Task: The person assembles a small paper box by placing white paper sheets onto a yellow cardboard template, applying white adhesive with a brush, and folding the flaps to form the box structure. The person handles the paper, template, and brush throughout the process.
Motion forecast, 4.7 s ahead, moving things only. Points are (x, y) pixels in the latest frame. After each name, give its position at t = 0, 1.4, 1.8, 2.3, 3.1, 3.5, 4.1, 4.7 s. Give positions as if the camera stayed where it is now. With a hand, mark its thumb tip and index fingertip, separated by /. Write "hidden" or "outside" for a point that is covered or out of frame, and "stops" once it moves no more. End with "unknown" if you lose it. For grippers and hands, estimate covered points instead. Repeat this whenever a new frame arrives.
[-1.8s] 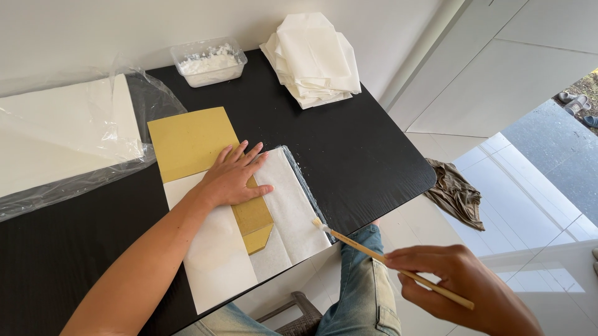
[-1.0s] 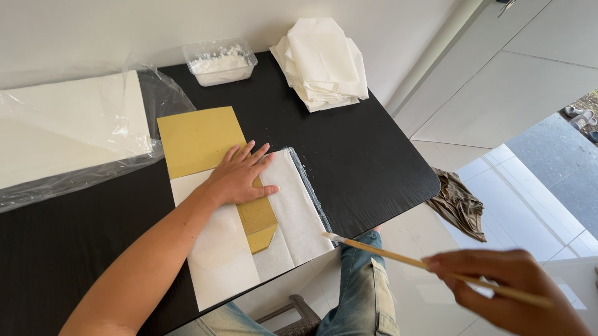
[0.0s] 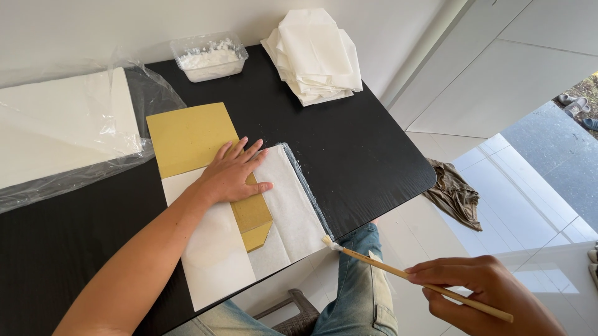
wooden glue brush: (418, 279) (423, 294) (388, 213) (329, 164) (337, 192) (361, 217) (356, 206) (337, 181)
right hand: (428, 294)/(403, 278) (430, 310)/(406, 294) (400, 227)/(387, 208) (342, 174)/(332, 165) (350, 207)/(339, 196) (374, 234)/(358, 222) (368, 219)/(353, 205) (350, 200)/(335, 187)

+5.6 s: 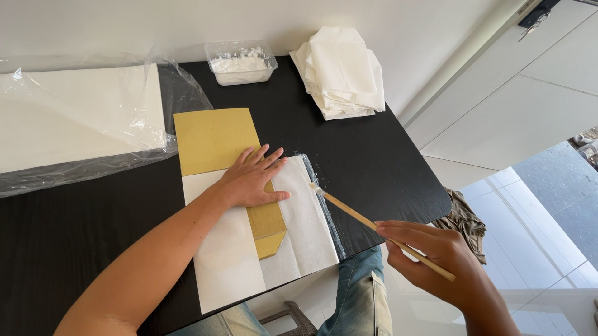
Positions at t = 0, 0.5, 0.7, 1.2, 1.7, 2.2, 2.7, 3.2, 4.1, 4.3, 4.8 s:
wooden glue brush: (382, 231) (390, 265) (404, 286) (420, 318) (408, 168) (292, 60) (286, 71) stops
white paper sheet: (266, 235) (268, 235) (269, 234) (270, 236) (268, 233) (255, 227) (252, 227) (253, 229) (251, 230) (251, 233) (253, 235)
left hand: (290, 195)/(287, 159) (291, 196)/(288, 159) (291, 195)/(288, 158) (292, 196)/(288, 159) (292, 190)/(291, 155) (290, 184)/(289, 147) (279, 173)/(278, 134) (265, 168)/(266, 125) (266, 160)/(252, 118) (263, 139)/(237, 99) (219, 255)/(210, 189)
right hand: (391, 250)/(378, 230) (397, 289)/(384, 267) (408, 307)/(387, 286) outside/(416, 323) (428, 178)/(422, 169) (306, 59)/(303, 63) (295, 94)/(298, 100) (349, 164)/(332, 173) (361, 184)/(313, 194) (360, 203)/(313, 204) (358, 212)/(318, 206)

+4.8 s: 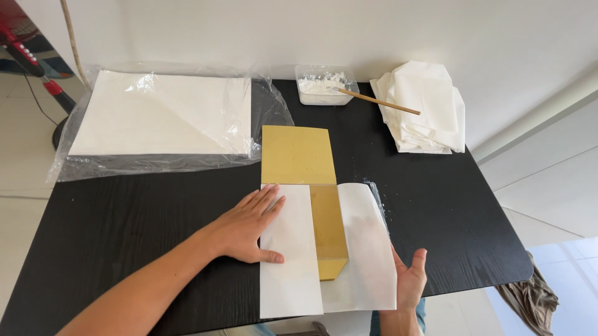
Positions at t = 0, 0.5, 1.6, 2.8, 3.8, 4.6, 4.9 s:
left hand: (283, 262)/(284, 197) (292, 263)/(287, 192) (298, 263)/(300, 201) (297, 266)/(297, 205) (299, 266)/(298, 199) (297, 269)/(296, 204) (296, 269)/(296, 204)
right hand: (423, 251)/(379, 235) (422, 246)/(379, 223) (359, 220)/(329, 218) (366, 198)/(359, 188) (337, 217)/(320, 213) (308, 265)/(307, 233) (352, 204)/(356, 188)

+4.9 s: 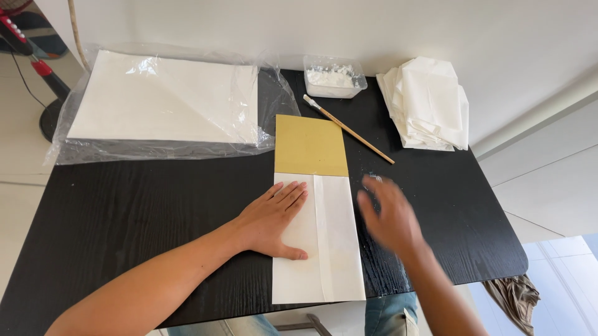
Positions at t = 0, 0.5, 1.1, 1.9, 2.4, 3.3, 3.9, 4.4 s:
wooden glue brush: (349, 130) (345, 123) (346, 124) (365, 92) (372, 94) stops
left hand: (308, 261)/(305, 197) (308, 260)/(305, 197) (307, 257)/(309, 191) (308, 255)/(310, 191) (307, 258)/(309, 193) (309, 253)/(311, 197) (285, 265)/(297, 243) (314, 252)/(312, 228)
right hand: (361, 198)/(365, 182) (370, 143)/(375, 141) (379, 143)/(378, 143) (388, 107)/(384, 102) (355, 163)/(354, 144) (308, 320)/(338, 275) (365, 281)/(350, 248) (347, 253)/(348, 235)

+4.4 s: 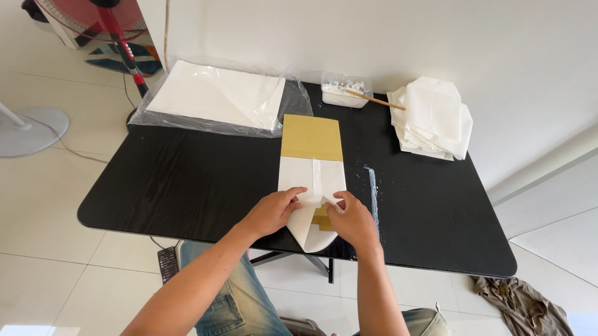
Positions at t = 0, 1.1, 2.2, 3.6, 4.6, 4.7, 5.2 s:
left hand: (301, 205)/(304, 190) (304, 211)/(304, 189) (306, 248)/(310, 183) (294, 198)/(293, 194) (292, 217)/(306, 204) (292, 220)/(306, 210) (291, 263)/(305, 215)
right hand: (326, 206)/(332, 198) (315, 217)/(318, 198) (306, 207)/(312, 185) (320, 204)/(323, 201) (311, 208)/(312, 203) (309, 208)/(311, 203) (304, 229)/(307, 213)

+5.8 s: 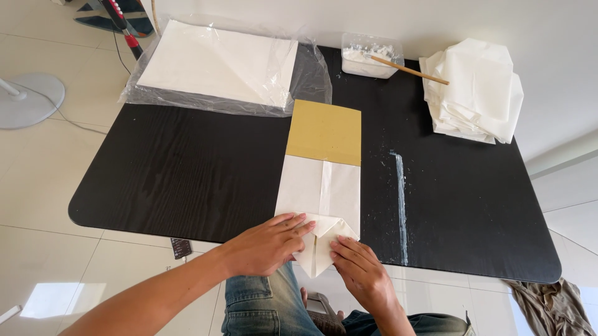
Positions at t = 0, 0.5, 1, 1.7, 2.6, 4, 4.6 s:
wooden glue brush: (407, 70) (407, 70) (407, 70) (407, 70) (422, 58) (435, 142) (435, 155)
white paper sheet: (318, 210) (319, 207) (318, 207) (322, 197) (331, 194) (338, 197) (339, 193)
yellow cardboard template: (325, 133) (324, 135) (323, 136) (335, 124) (345, 121) stops
left hand: (296, 259)/(293, 253) (310, 243)/(311, 238) (313, 232)/(324, 193) (300, 232)/(332, 185) (323, 203)/(317, 208) (326, 195)/(330, 190) (341, 208)/(331, 176)
right hand: (332, 264)/(330, 254) (329, 249)/(333, 239) (322, 241)/(335, 235) (442, 106)/(447, 112) (436, 66)/(433, 61) (482, 112)/(470, 128) (474, 138)/(463, 143)

